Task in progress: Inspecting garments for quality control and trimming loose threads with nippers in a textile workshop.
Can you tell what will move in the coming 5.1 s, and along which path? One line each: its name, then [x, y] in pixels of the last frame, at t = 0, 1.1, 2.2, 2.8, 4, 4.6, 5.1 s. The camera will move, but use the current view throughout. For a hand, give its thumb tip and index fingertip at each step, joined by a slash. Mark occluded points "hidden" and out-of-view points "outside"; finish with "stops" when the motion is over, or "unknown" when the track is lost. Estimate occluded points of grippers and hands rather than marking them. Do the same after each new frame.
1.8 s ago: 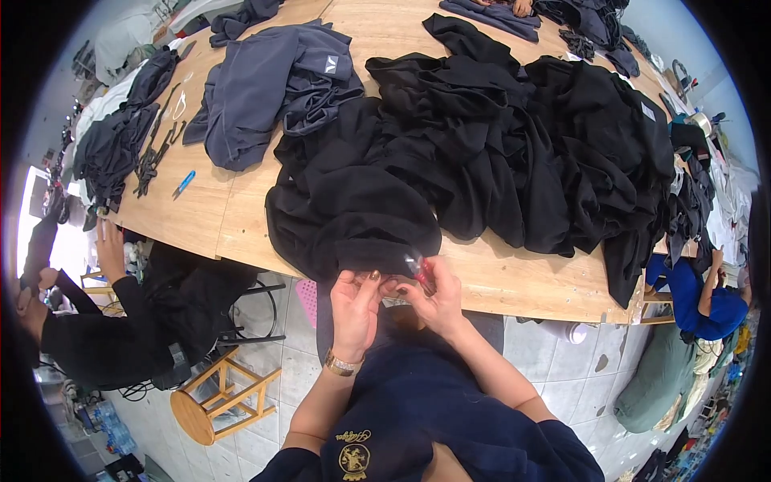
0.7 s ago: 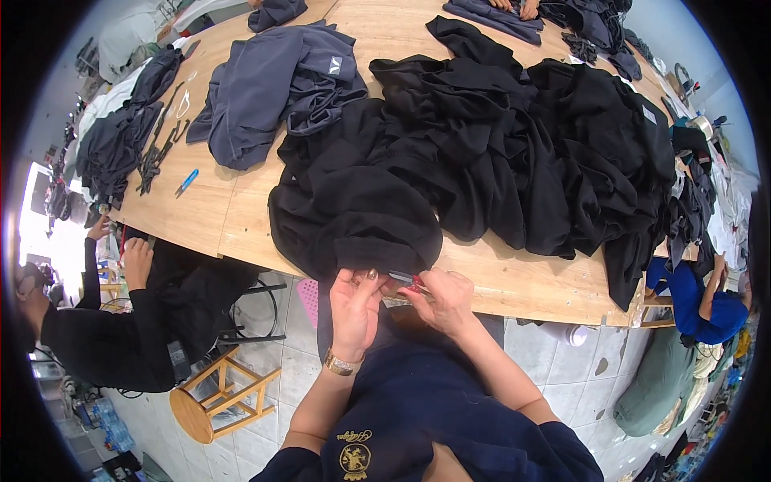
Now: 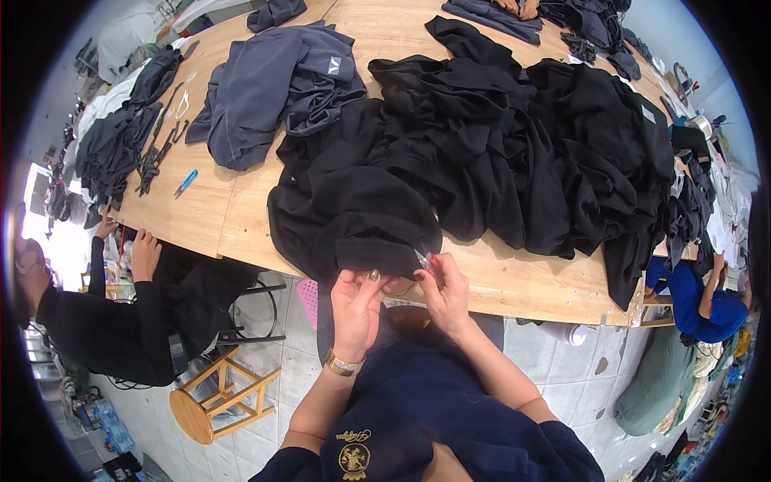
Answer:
red-handled thread nippers: [428, 264] [405, 273] [405, 277] [406, 277] [410, 271] [438, 239] [433, 241]
left hand: [374, 274]/[372, 262] [370, 275]/[369, 259] [369, 269]/[365, 263] [374, 272]/[367, 265] [374, 271]/[368, 262] [385, 281]/[385, 269] [364, 255]/[362, 242]
right hand: [412, 274]/[425, 270] [398, 284]/[417, 280] [396, 287]/[418, 282] [398, 287]/[421, 283] [401, 282]/[419, 275] [416, 250]/[424, 240] [409, 261]/[409, 262]

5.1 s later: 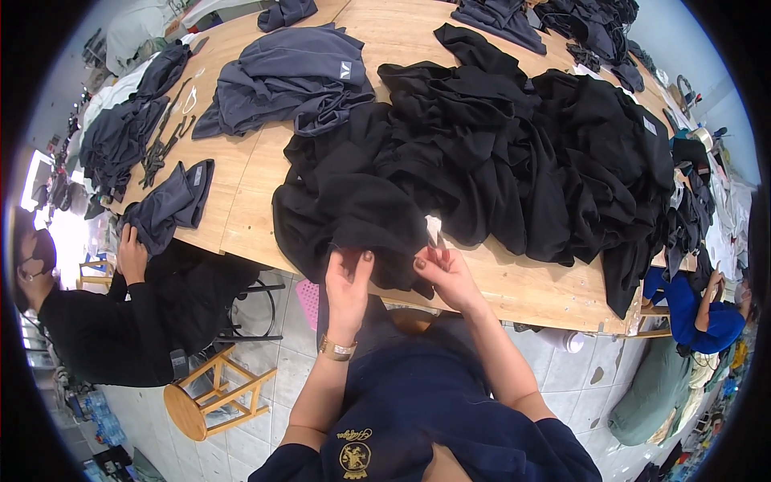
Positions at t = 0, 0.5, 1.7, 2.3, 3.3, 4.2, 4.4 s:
red-handled thread nippers: [438, 245] [443, 234] [417, 294] [433, 248] [428, 306] [433, 261] [439, 260]
left hand: [370, 256]/[368, 243] [359, 250]/[370, 249] [383, 254]/[388, 242] [387, 255]/[391, 244] [380, 245]/[398, 242] [384, 251]/[399, 247] [386, 252]/[400, 247]
right hand: [414, 263]/[414, 264] [423, 245]/[424, 251] [411, 293]/[411, 280] [410, 260]/[418, 268] [414, 317]/[429, 298] [423, 271]/[450, 268] [424, 271]/[450, 267]

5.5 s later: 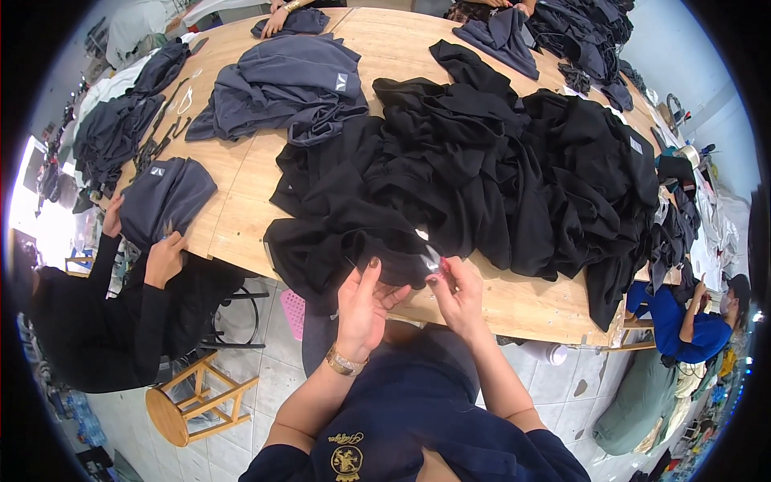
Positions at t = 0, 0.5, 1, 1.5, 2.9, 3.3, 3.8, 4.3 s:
red-handled thread nippers: [435, 264] [417, 271] [423, 269] [428, 267] [421, 277] [437, 265] [429, 263] [430, 265]
left hand: [374, 262]/[387, 259] [375, 263]/[388, 262] [373, 263]/[387, 263] [379, 266]/[389, 256] [373, 266]/[382, 254] [375, 268]/[383, 258] [385, 276]/[382, 263] [388, 279]/[383, 264]
right hand: [429, 277]/[437, 273] [411, 283]/[435, 278] unknown

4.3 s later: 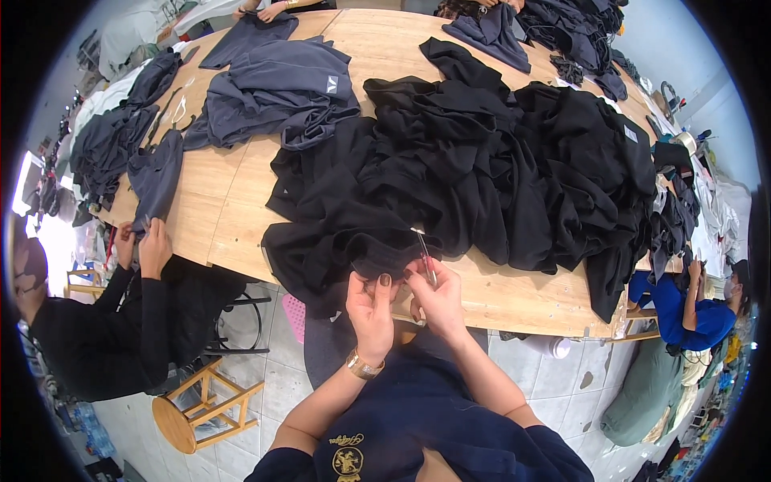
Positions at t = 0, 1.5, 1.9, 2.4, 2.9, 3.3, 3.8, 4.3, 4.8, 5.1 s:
black garment: [340, 225] [339, 224] [339, 224] [339, 225] [340, 225] [339, 225] [346, 227] [354, 237] [351, 243] [343, 246]
red-handled thread nippers: [428, 263] [424, 281] [414, 280] [421, 277] [427, 276] [413, 301] [462, 236] [467, 256] [420, 261] [394, 266]
left hand: [385, 278]/[380, 263] [372, 268]/[377, 262] [372, 270]/[377, 262] [375, 270]/[381, 262] [367, 265]/[377, 263] [365, 264]/[376, 264] [373, 296]/[371, 287] [348, 253]/[329, 242] [324, 251]/[323, 250] [314, 248]/[313, 249]
right hand: [410, 274]/[408, 271] [418, 287]/[429, 286] [407, 290]/[427, 286] [414, 273]/[416, 257] [412, 287]/[413, 273] [404, 293]/[403, 276] [443, 242]/[442, 248] [448, 258]/[451, 271] [408, 269]/[414, 242] [371, 295]/[378, 263]

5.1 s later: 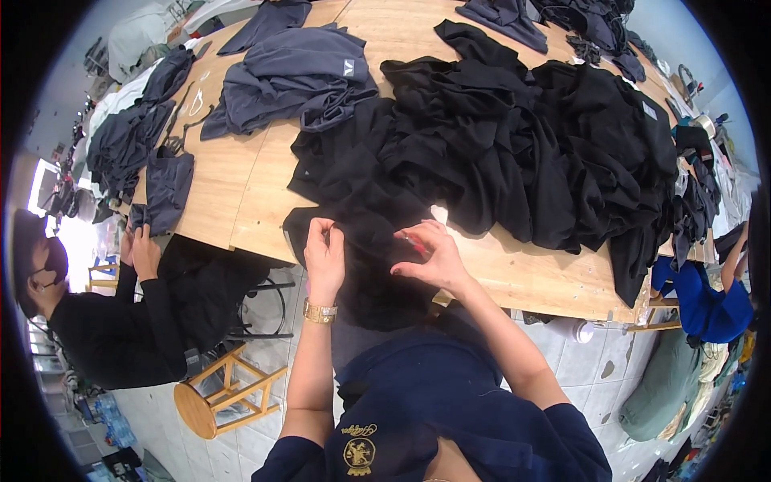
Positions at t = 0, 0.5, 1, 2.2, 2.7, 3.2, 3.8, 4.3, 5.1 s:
red-handled thread nippers: [416, 243] [444, 223] [452, 225] [426, 251] [408, 257] [408, 261] [433, 232] [410, 247] [417, 291]
left hand: [336, 227]/[334, 228] [355, 241]/[352, 229] [405, 244]/[406, 235] [385, 247]/[383, 244] [386, 245]/[384, 242] [387, 245]/[383, 244] [321, 234]/[314, 219] [348, 252]/[347, 247] [376, 262]/[377, 259]
right hand: [392, 273]/[400, 241] [431, 234]/[428, 234] [432, 232]/[432, 237] [428, 255]/[433, 256] [405, 264]/[421, 261] [404, 264]/[420, 263] [415, 242]/[432, 243] [403, 264]/[409, 249] [413, 283]/[419, 277]

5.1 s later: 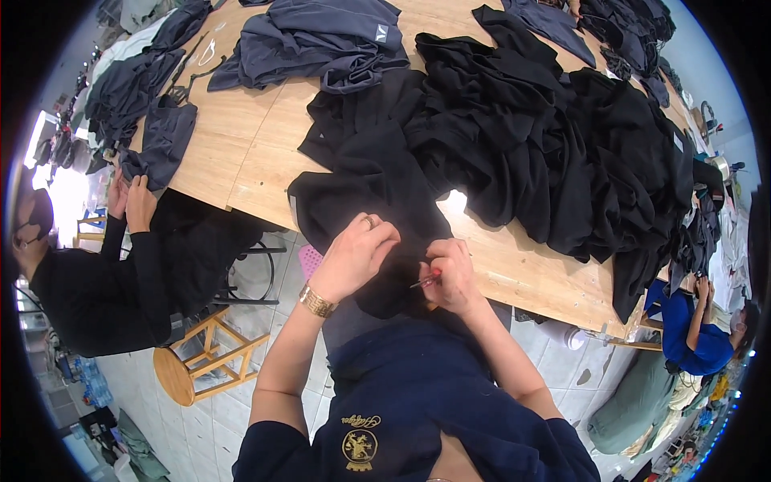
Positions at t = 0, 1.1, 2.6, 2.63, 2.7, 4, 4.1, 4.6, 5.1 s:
black garment: [376, 200] [376, 199] [396, 196] [395, 195] [397, 191] [383, 191] stops
red-handled thread nippers: [429, 278] [418, 247] [521, 191] [523, 190] [526, 191] [497, 197] [457, 204] [511, 200] [417, 211]
left hand: [390, 242]/[392, 239] [389, 240]/[387, 239] [382, 249]/[382, 247] [377, 243]/[382, 241] [362, 231]/[370, 228] [346, 215]/[363, 199] [349, 216]/[366, 200] [347, 225]/[367, 216] [365, 230]/[377, 219]
right hand: [425, 269]/[434, 264] [417, 255]/[437, 253] [497, 201]/[500, 191] [498, 200]/[502, 191] [500, 203]/[505, 195] [456, 206]/[467, 210] [421, 221]/[438, 219] [472, 207]/[481, 212] [395, 228]/[408, 222]

